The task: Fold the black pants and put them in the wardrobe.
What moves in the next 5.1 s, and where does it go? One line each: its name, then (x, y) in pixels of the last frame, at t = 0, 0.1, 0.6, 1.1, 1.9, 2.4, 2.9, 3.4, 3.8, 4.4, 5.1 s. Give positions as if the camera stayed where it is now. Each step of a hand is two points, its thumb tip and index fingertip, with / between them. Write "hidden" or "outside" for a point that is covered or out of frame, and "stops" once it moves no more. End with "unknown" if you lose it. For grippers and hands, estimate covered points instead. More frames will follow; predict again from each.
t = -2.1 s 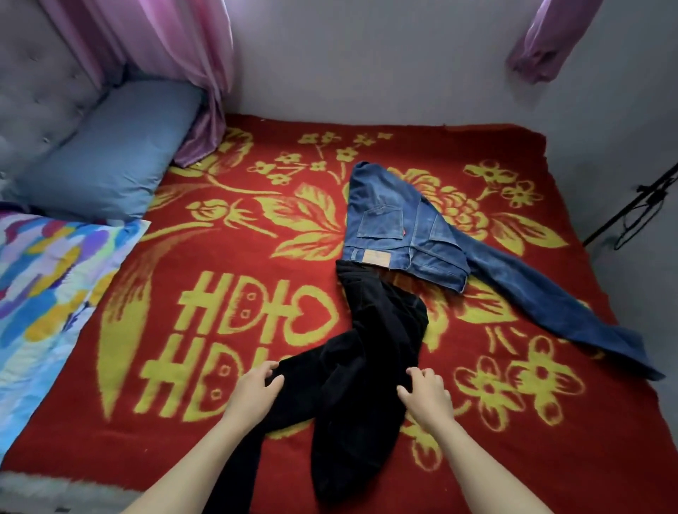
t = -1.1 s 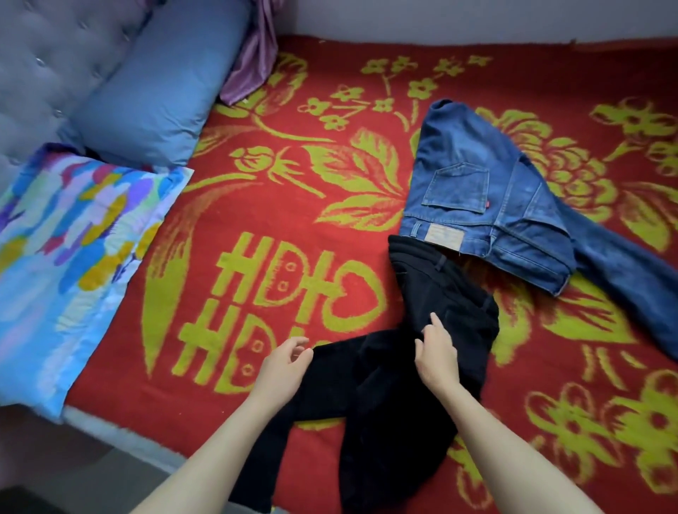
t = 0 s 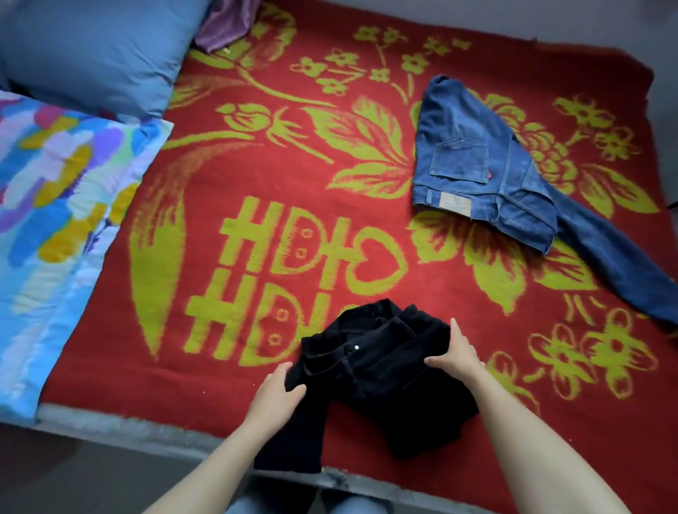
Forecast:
black pants: (381, 376) (373, 376) (387, 376) (310, 352) (253, 315) (315, 239) (110, 238) (100, 284) (100, 284) (140, 273) (159, 236)
left hand: (303, 384)/(290, 360) (306, 381)/(294, 364) (336, 409)/(332, 374) (127, 374)/(284, 331) unknown
right hand: (427, 357)/(454, 318) (438, 358)/(449, 331) (367, 437)/(360, 434) (361, 304)/(362, 225) (468, 133)/(450, 119) (500, 1)/outside outside (165, 267)/(190, 232) (291, 327)/(309, 307) (344, 325)/(349, 317) (392, 274)/(409, 255)

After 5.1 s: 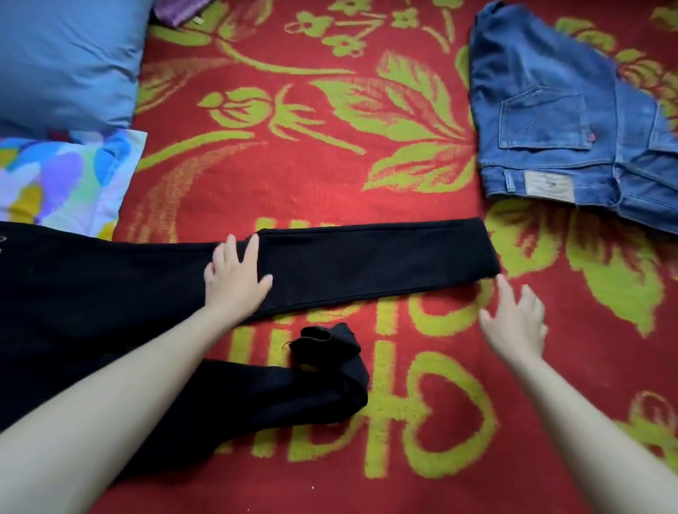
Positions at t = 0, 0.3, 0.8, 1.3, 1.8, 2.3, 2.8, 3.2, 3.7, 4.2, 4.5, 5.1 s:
black pants: (148, 318) (148, 318) (94, 384) (116, 389) (124, 393) (98, 432) (139, 374) (139, 372) (130, 357) (146, 331) (115, 354) (145, 413)
left hand: (268, 271)/(249, 232) (288, 371)/(270, 338) (258, 374)/(256, 367) (274, 450)/(266, 398) (241, 482)/(255, 447) (248, 467)/(254, 444) (239, 500)/(233, 433) (199, 465)/(198, 423) (100, 313)/(99, 278) (75, 261)/(77, 222) (3, 309)/(10, 302) outside
right hand: (484, 309)/(503, 276) (353, 362)/(368, 324) (506, 330)/(492, 344) (439, 381)/(469, 357) (458, 360)/(489, 318) (486, 326)/(494, 312) (480, 424)/(523, 420) (489, 421)/(519, 401) (319, 287)/(327, 255) (285, 262)/(294, 223) (320, 306)/(311, 303) (289, 466)/(289, 447)

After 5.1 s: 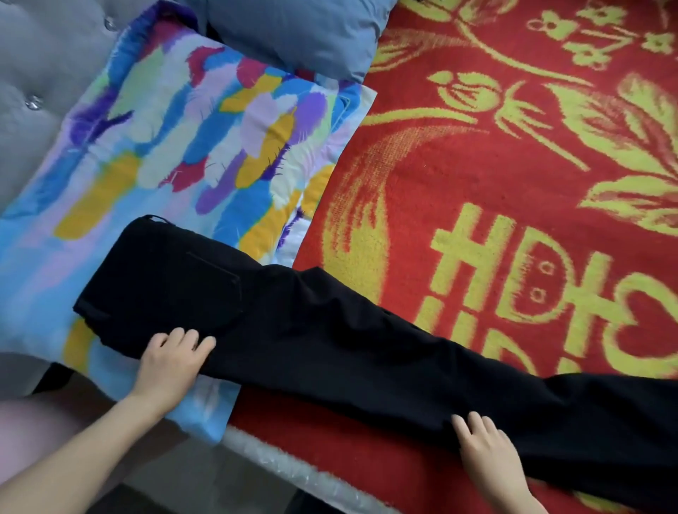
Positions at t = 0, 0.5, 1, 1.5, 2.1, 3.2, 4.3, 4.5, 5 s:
black pants: (334, 344) (343, 344) (366, 362) (362, 353) (395, 359) (340, 344) (289, 327) (278, 329) (284, 329)
left hand: (182, 347)/(199, 341) (263, 388)/(290, 358) (322, 410)/(332, 406) (354, 452)/(369, 405) (386, 449)/(403, 403) (399, 446)/(408, 399) (387, 490)/(364, 437) outside/(330, 444) (340, 435)/(321, 382)
right hand: (476, 443)/(464, 425) (553, 485)/(544, 423) (648, 495)/(650, 508) (669, 493)/outside outside (496, 456)/(497, 417) (394, 417)/(402, 382) (436, 430)/(460, 401) (404, 401)/(412, 395)

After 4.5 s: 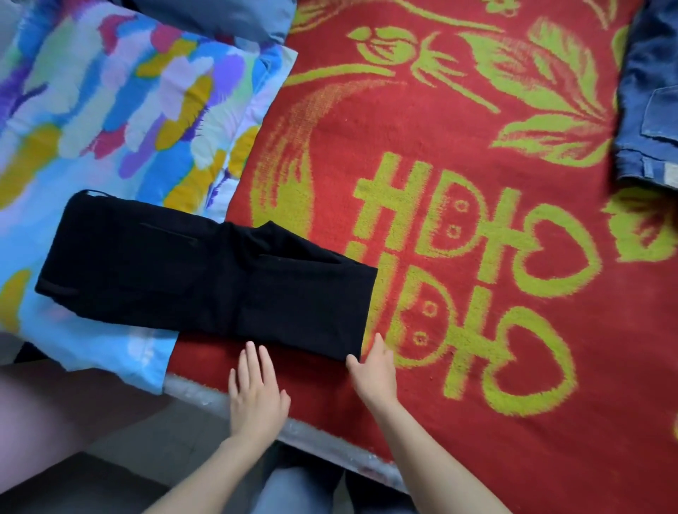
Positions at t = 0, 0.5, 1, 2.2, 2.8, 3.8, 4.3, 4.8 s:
black pants: (207, 281) (204, 275) (153, 259) (195, 294) (253, 482) outside outside outside
left hand: (277, 442)/(261, 379) (269, 369)/(247, 323) (196, 378)/(169, 350) (194, 377)/(183, 331) outside outside outside outside
right hand: (352, 353)/(379, 329) (312, 325)/(319, 319) (119, 319)/(128, 292) (246, 345)/(225, 309) outside outside outside outside

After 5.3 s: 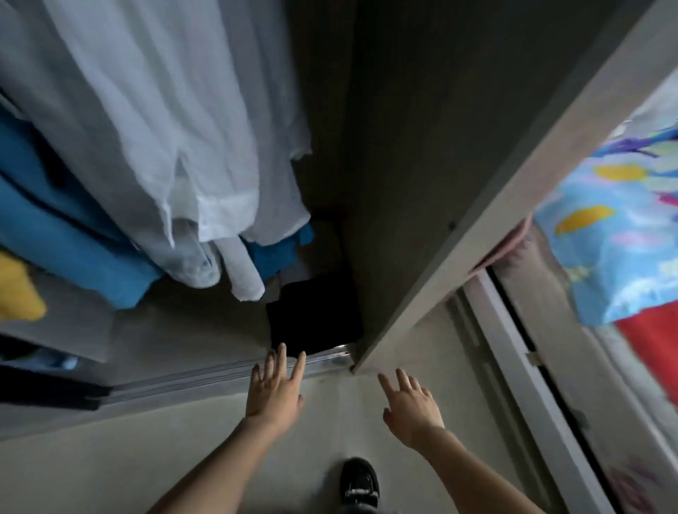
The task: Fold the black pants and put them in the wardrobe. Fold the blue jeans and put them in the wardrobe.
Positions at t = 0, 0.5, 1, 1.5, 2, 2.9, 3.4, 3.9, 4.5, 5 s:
left hand: (300, 388)/(301, 344) (433, 488)/(432, 389) outside unknown
right hand: (385, 403)/(378, 363) outside unknown

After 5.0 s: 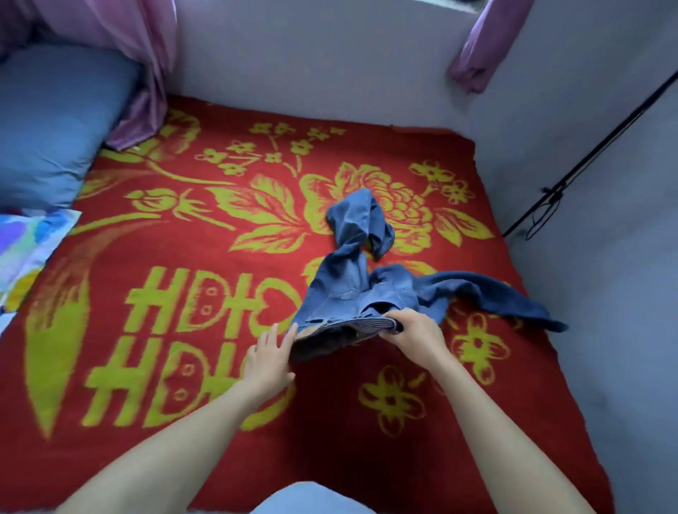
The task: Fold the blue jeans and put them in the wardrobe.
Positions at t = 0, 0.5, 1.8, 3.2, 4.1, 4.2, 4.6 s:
blue jeans: (371, 286) (343, 299) (199, 344) (81, 323) (81, 332) (76, 331) (115, 336)
left hand: (294, 371)/(293, 320) (215, 372)/(205, 317) outside (142, 390)/(152, 360) (101, 401)/(99, 406) (102, 405)/(100, 408) (169, 382)/(166, 344)
right hand: (378, 328)/(376, 321) (333, 231)/(318, 229) (119, 232)/(138, 237) (238, 375)/(241, 350) (246, 357)/(245, 353) (252, 357)/(253, 354) (318, 359)/(329, 342)

